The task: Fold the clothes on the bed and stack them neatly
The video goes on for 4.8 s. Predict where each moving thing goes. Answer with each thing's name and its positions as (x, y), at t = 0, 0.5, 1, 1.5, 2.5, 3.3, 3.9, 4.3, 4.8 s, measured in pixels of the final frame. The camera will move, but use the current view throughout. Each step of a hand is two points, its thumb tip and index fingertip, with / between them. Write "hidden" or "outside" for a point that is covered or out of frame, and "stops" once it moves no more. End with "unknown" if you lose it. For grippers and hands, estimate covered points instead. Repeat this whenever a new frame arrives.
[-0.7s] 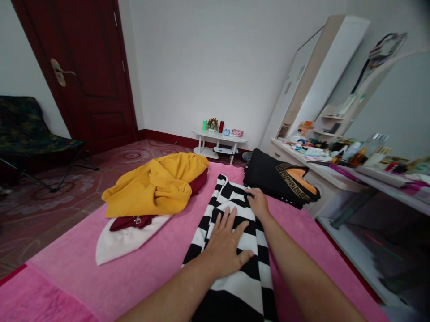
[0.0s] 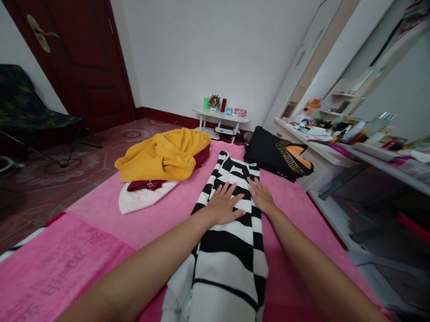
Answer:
black and white striped sweater: (228, 228) (229, 230) (232, 224) (249, 199) (236, 197) stops
left hand: (247, 212)/(244, 194) (185, 237)/(211, 228) (197, 271)/(216, 264) (222, 171)/(226, 181) (221, 173)/(222, 165) (224, 169)/(223, 170) (246, 186)/(248, 175) (226, 175)/(230, 167) (222, 174)/(219, 168)
right hand: (250, 186)/(248, 178) (268, 259)/(260, 227) (250, 269)/(235, 249) (274, 196)/(261, 192) (264, 187)/(265, 182) (255, 174)/(255, 177) (245, 177)/(244, 171) stops

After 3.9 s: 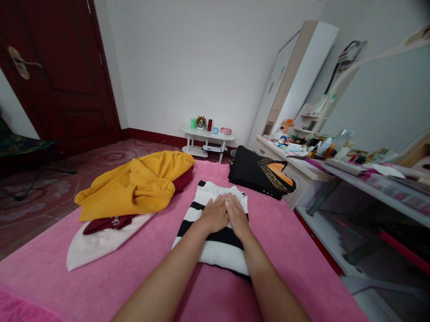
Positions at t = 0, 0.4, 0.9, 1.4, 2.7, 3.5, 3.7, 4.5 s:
black and white striped sweater: (216, 228) (219, 225) (218, 225) (216, 225) (256, 170) (243, 232) (243, 233) (238, 229)
left hand: (229, 213)/(231, 199) (206, 202)/(211, 191) (202, 200)/(200, 194) (202, 199)/(192, 196) (229, 216)/(251, 198) (237, 233)/(231, 207) (238, 243)/(235, 217) (208, 207)/(207, 202)
right hand: (228, 202)/(227, 194) (224, 204)/(230, 195) (226, 205)/(229, 195) (230, 204)/(239, 200) (274, 179)/(280, 177) (265, 216)/(263, 207) (253, 227)/(248, 214) (259, 278)/(234, 226)

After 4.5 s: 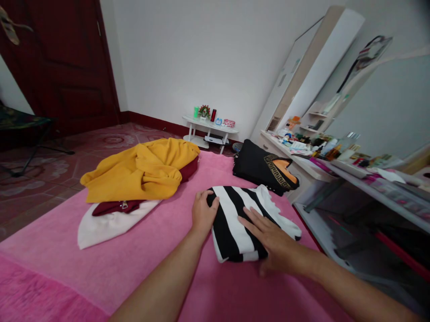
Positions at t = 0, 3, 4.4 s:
black and white striped sweater: (245, 221) hidden (271, 161)
left hand: (215, 198)/(213, 193) (218, 206)/(219, 196) (214, 187)/(208, 178)

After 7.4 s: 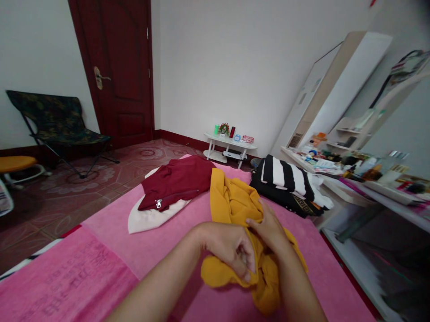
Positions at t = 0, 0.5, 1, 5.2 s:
mustard yellow long-sleeved top: (245, 228) (247, 244) (227, 231) (226, 233)
left hand: (249, 285)/(254, 283) (248, 232)/(259, 212) (216, 196)/(214, 188) (191, 181)/(192, 176)

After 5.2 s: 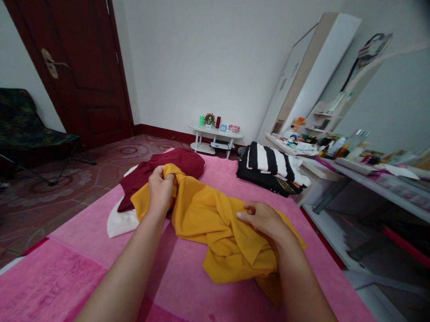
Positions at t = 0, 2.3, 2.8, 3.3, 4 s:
mustard yellow long-sleeved top: (215, 222) (223, 216) (226, 220) (223, 216) (216, 198)
left hand: (173, 175)/(174, 169) (192, 169)/(198, 157) (158, 243)/(173, 231) (159, 228)/(181, 223) (173, 210)/(175, 213)
right hand: (242, 216)/(247, 212) (281, 215)/(281, 202) unknown

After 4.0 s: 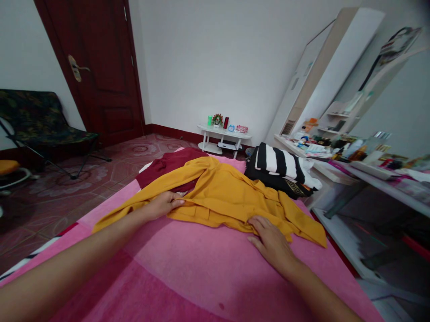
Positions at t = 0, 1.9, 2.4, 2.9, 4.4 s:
mustard yellow long-sleeved top: (225, 197) hidden (237, 226) (234, 220) (226, 236)

